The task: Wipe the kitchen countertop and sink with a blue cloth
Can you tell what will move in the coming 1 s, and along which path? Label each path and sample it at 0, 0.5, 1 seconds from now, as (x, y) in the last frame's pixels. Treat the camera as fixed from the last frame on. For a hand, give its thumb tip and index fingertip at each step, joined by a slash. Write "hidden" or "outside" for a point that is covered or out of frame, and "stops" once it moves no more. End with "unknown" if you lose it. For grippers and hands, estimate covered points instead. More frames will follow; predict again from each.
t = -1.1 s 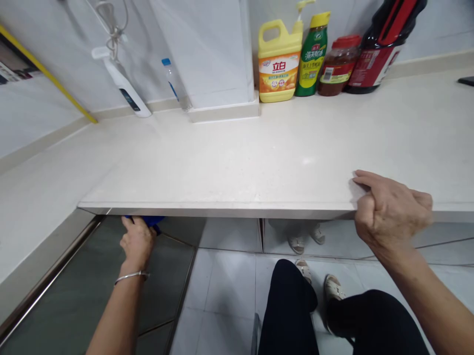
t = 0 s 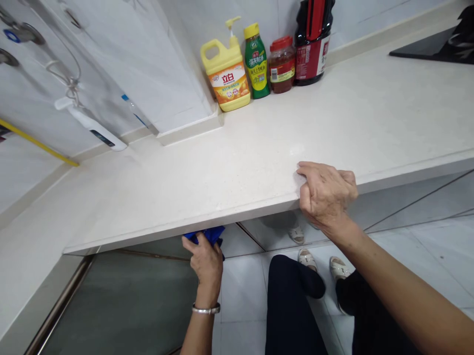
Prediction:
blue cloth: (207, 236) (237, 234) (249, 225)
left hand: (211, 241)/(200, 234) (242, 241)/(228, 229) (257, 234)/(241, 222)

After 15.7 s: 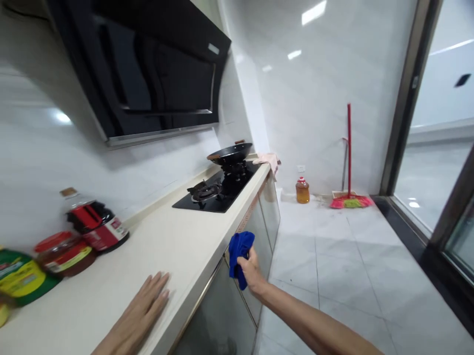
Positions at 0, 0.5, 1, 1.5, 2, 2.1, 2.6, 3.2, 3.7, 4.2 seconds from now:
blue cloth: (239, 254) (200, 252) (210, 224) (152, 287) (147, 326) (165, 303) (203, 240) (135, 294) outside (181, 288)
left hand: (164, 293)/(166, 274) (134, 335)/(139, 304) (139, 333)/(142, 304) (114, 320)/(113, 297) unknown
right hand: (237, 256)/(235, 242) (197, 257)/(192, 245) (199, 229)/(203, 218) (124, 314)/(128, 288) (143, 349)/(135, 319) (164, 317)/(155, 294) (194, 247)/(197, 232) (105, 331)/(110, 297) outside (164, 308)/(161, 286)

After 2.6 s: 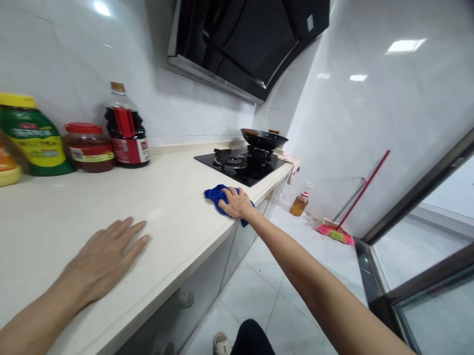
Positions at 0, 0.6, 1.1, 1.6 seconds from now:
blue cloth: (226, 200) (156, 216) (149, 265) (204, 230)
left hand: (140, 240)/(141, 225) (135, 220)/(131, 204) (129, 250)/(130, 234) unknown
right hand: (218, 202)/(221, 190) (123, 234)/(130, 207) (92, 306)/(105, 258) (191, 239)/(185, 220)

